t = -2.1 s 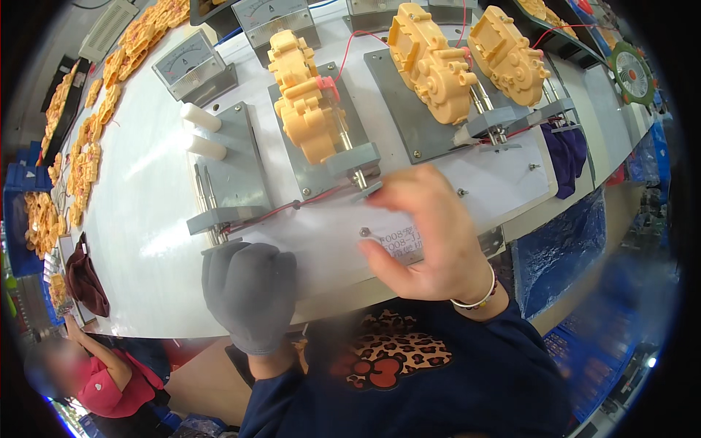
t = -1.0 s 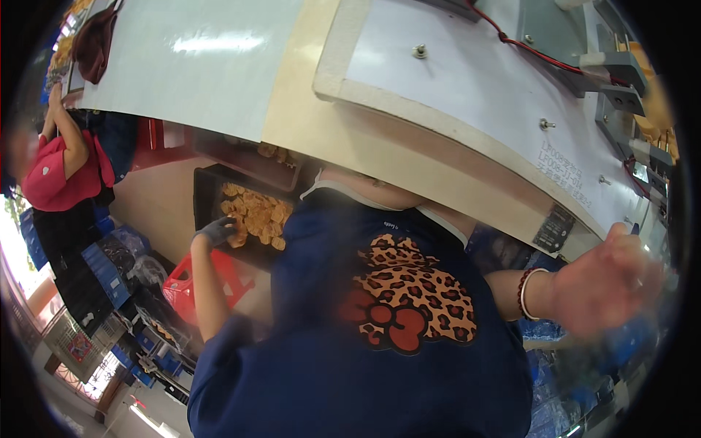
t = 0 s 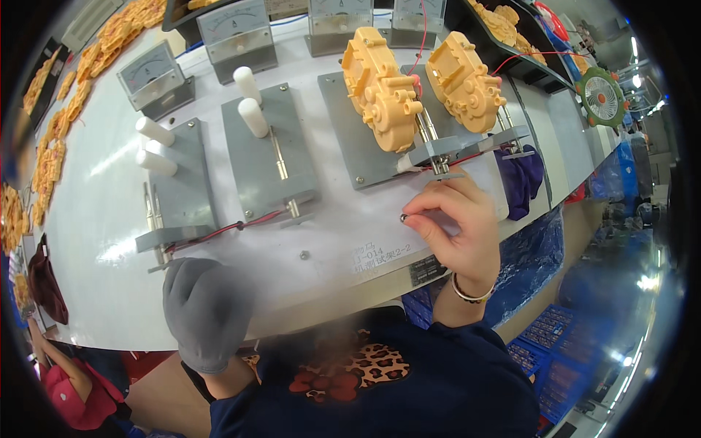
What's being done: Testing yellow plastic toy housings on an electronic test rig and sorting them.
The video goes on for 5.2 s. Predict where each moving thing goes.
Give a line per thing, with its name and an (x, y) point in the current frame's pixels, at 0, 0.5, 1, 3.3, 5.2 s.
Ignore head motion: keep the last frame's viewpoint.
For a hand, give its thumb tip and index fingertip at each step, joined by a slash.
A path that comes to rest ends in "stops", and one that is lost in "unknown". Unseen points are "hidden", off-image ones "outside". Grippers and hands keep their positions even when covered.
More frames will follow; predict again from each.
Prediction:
yellow plastic toy housing: (380, 90) (380, 90) (380, 90) (207, 376) hidden
left hand: (231, 287)/(226, 279) (234, 294)/(227, 281) (237, 294)/(229, 279) (168, 413)/(169, 400) (254, 329)/(252, 328)
right hand: (412, 219)/(417, 210) (416, 222)/(415, 211) (406, 223)/(416, 217) (425, 219)/(464, 132) (491, 174)/(531, 131)

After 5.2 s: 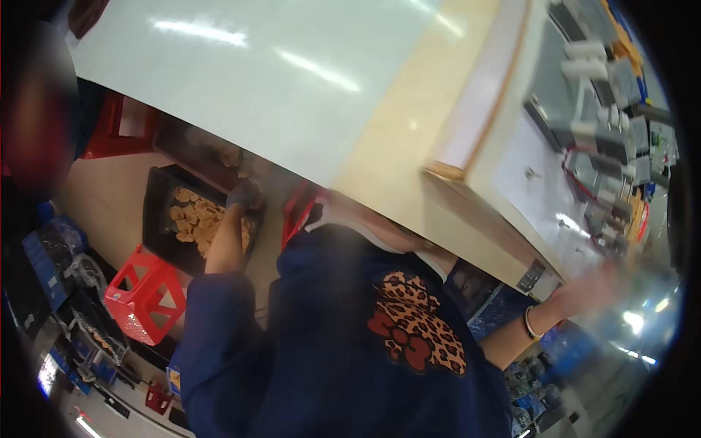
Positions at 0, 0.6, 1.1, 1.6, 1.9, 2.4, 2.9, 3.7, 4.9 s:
yellow plastic toy housing: hidden (252, 172) (248, 176) (217, 196) hidden hidden hidden hidden hidden
left hand: (260, 192)/(256, 189) (283, 183)/(276, 176) (284, 181)/(263, 178) (238, 208)/(223, 205) (230, 207)/(226, 205) (496, 221)/(486, 217) (495, 154)/(484, 152) (488, 152)/(470, 146) (486, 148)/(469, 147)
right hand: (604, 268)/(623, 269) (550, 280)/(577, 278) (585, 274)/(572, 271) (581, 268)/(570, 264) (567, 272)/(561, 259) (566, 269)/(579, 262) (573, 266)/(581, 261) (576, 269)/(581, 267) (577, 267)/(579, 268)

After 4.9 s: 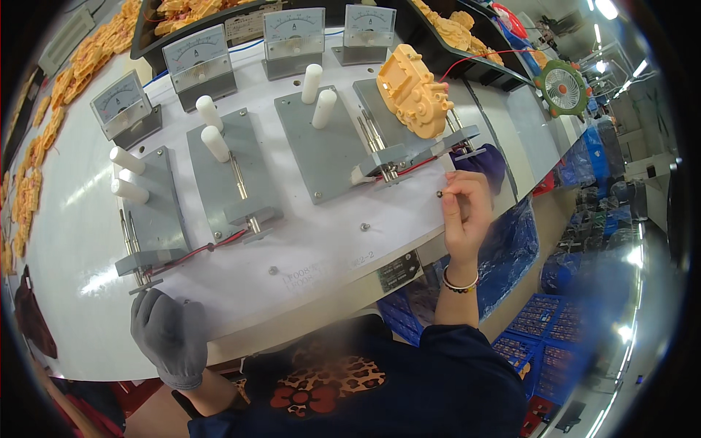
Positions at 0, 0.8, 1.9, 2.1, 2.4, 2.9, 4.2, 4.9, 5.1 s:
yellow plastic toy housing: (414, 91) (402, 100) hidden hidden hidden hidden hidden hidden hidden
dark maroon cloth: (34, 318) (34, 318) (34, 318) (34, 318) (34, 318) (37, 318) (29, 224) hidden (28, 218)
yellow plastic toy housing: hidden hidden hidden (37, 190) (37, 190) (37, 190) (56, 244) (78, 269) (78, 269)
yellow plastic toy housing: hidden hidden hidden (27, 221) (27, 221) (27, 221) (32, 198) (51, 239) (51, 239)
left hand: (183, 305)/(172, 322) (371, 83)/(408, 72) (63, 164)/(47, 161) (53, 217)/(32, 220) (40, 234)/(24, 252) unknown
right hand: (443, 194)/(448, 189) (445, 187)/(460, 166) (462, 180)/(480, 139) (478, 175)/(489, 142) (479, 162)/(484, 131) (486, 164)/(490, 136) (472, 176)/(487, 143) (465, 187)/(486, 151) (465, 188)/(486, 150)

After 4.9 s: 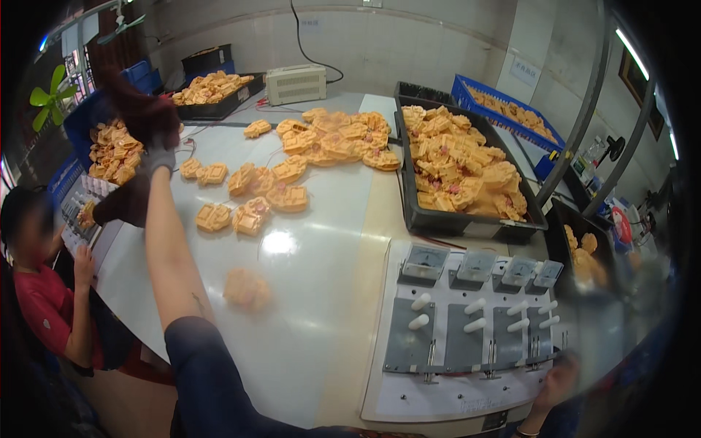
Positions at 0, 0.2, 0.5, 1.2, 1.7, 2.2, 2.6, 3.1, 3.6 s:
dark maroon cloth: (140, 137) (186, 187) (190, 192) (147, 175) (186, 175) (218, 194) (196, 178) (241, 345) (491, 165)
yellow plastic toy housing: (214, 217) (214, 217) (210, 219) (228, 220) (228, 220) (232, 218) (194, 264) stops
left hand: (164, 149)/(152, 138) (200, 194)/(193, 182) (198, 208)/(195, 194) (101, 136)/(98, 140) (177, 186)/(174, 170) (194, 196)/(199, 185) (147, 151)/(152, 135) (160, 159)/(201, 113) (156, 210)/(155, 201)
right hand: (552, 373)/(571, 351) (552, 374)/(572, 351) (553, 371)/(572, 347) (554, 367)/(571, 343) (550, 373)/(569, 349) (552, 370)/(572, 346) (575, 361)/(588, 347) (422, 403)/(467, 334) (552, 100)/(517, 87)

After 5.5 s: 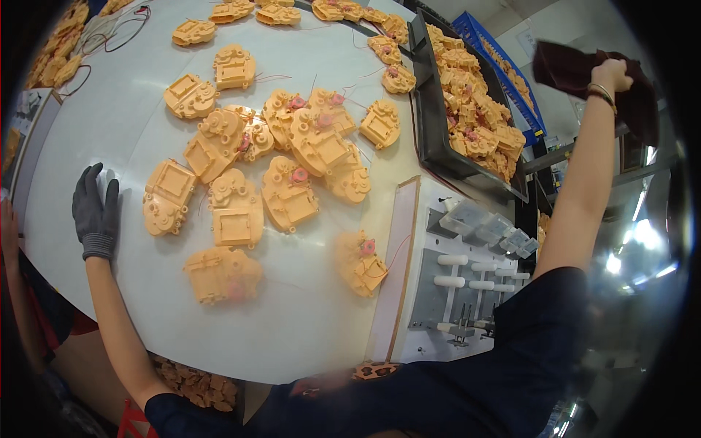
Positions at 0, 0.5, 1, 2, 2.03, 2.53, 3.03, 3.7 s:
dark maroon cloth: (597, 82) (366, 31) (405, 52) (545, 36) (508, 11) (352, 48) (485, 80) (409, 18)
yellow plastic toy housing: hidden hidden hidden (333, 88) (333, 88) (333, 88) (365, 123) (365, 138)
right hand: (614, 52)/(611, 49) (404, 70)/(396, 64) (473, 42)/(455, 38) (485, 19)/(482, 16) (450, 18)/(447, 13) (389, 56)/(371, 55) (553, 50)/(539, 36) (405, 48)/(400, 44)

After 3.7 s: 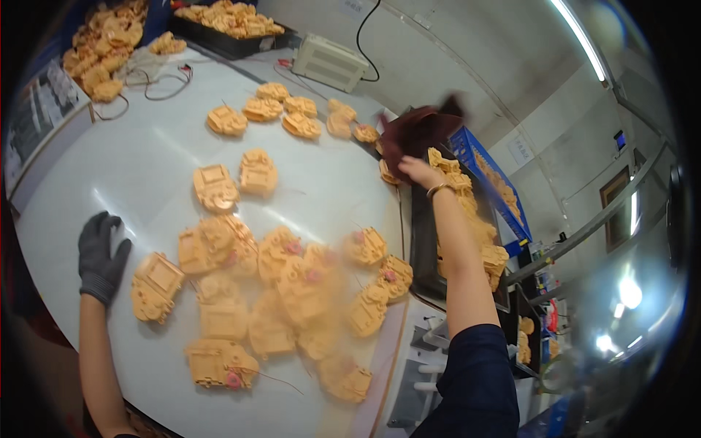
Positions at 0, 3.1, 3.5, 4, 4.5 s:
dark maroon cloth: (418, 131) (470, 101) (342, 142) (431, 174) (543, 137)
yellow plastic toy housing: (216, 187) (216, 187) (216, 187) (192, 186) (186, 182)
yellow plastic toy housing: (257, 173) (257, 173) (257, 173) (245, 159) (237, 158)
left hand: (121, 244)/(113, 221) (126, 235)/(119, 212) (122, 235)/(116, 211) (130, 233)/(125, 209) (127, 232)/(120, 210)
right hand: (411, 161)/(407, 157) (426, 116)/(422, 116) (357, 167)/(346, 172) (510, 157)/(494, 151) (500, 102)/(501, 99)

